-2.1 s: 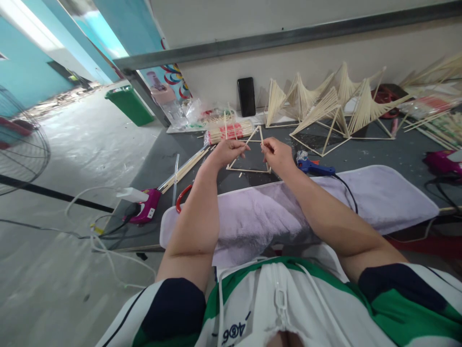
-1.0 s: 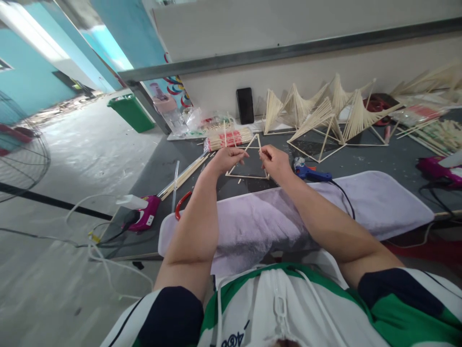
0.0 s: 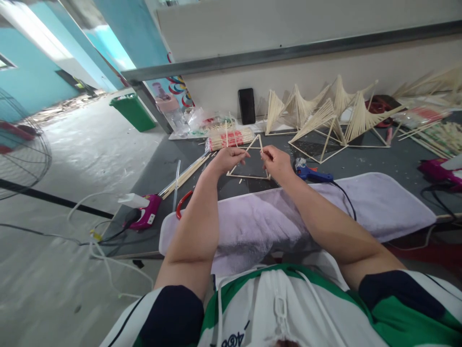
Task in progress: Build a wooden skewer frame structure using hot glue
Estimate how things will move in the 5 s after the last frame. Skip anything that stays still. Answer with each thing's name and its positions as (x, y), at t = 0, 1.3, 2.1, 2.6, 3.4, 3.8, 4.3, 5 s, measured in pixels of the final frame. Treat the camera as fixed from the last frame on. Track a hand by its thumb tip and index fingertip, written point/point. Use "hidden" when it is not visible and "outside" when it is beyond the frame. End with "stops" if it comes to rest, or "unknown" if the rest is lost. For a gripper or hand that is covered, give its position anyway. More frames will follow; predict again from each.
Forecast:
left hand: (246, 156)/(250, 158) (246, 156)/(250, 158) (246, 156)/(250, 158) (246, 156)/(250, 158) (246, 156)/(251, 158) (246, 157)/(251, 158) (246, 157)/(250, 157) (232, 145)/(231, 148)
right hand: (262, 155)/(260, 156) (262, 155)/(260, 156) (262, 155)/(260, 156) (262, 155)/(261, 156) (262, 155)/(260, 156) (262, 155)/(260, 156) (262, 155)/(259, 155) (275, 149)/(271, 145)

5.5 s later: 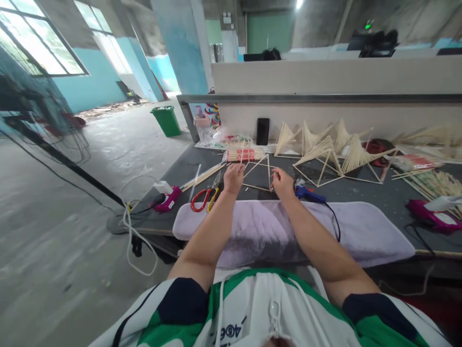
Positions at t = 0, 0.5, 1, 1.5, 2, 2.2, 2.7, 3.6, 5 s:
left hand: (243, 166)/(246, 168) (250, 169)/(253, 165) (252, 169)/(255, 166) stops

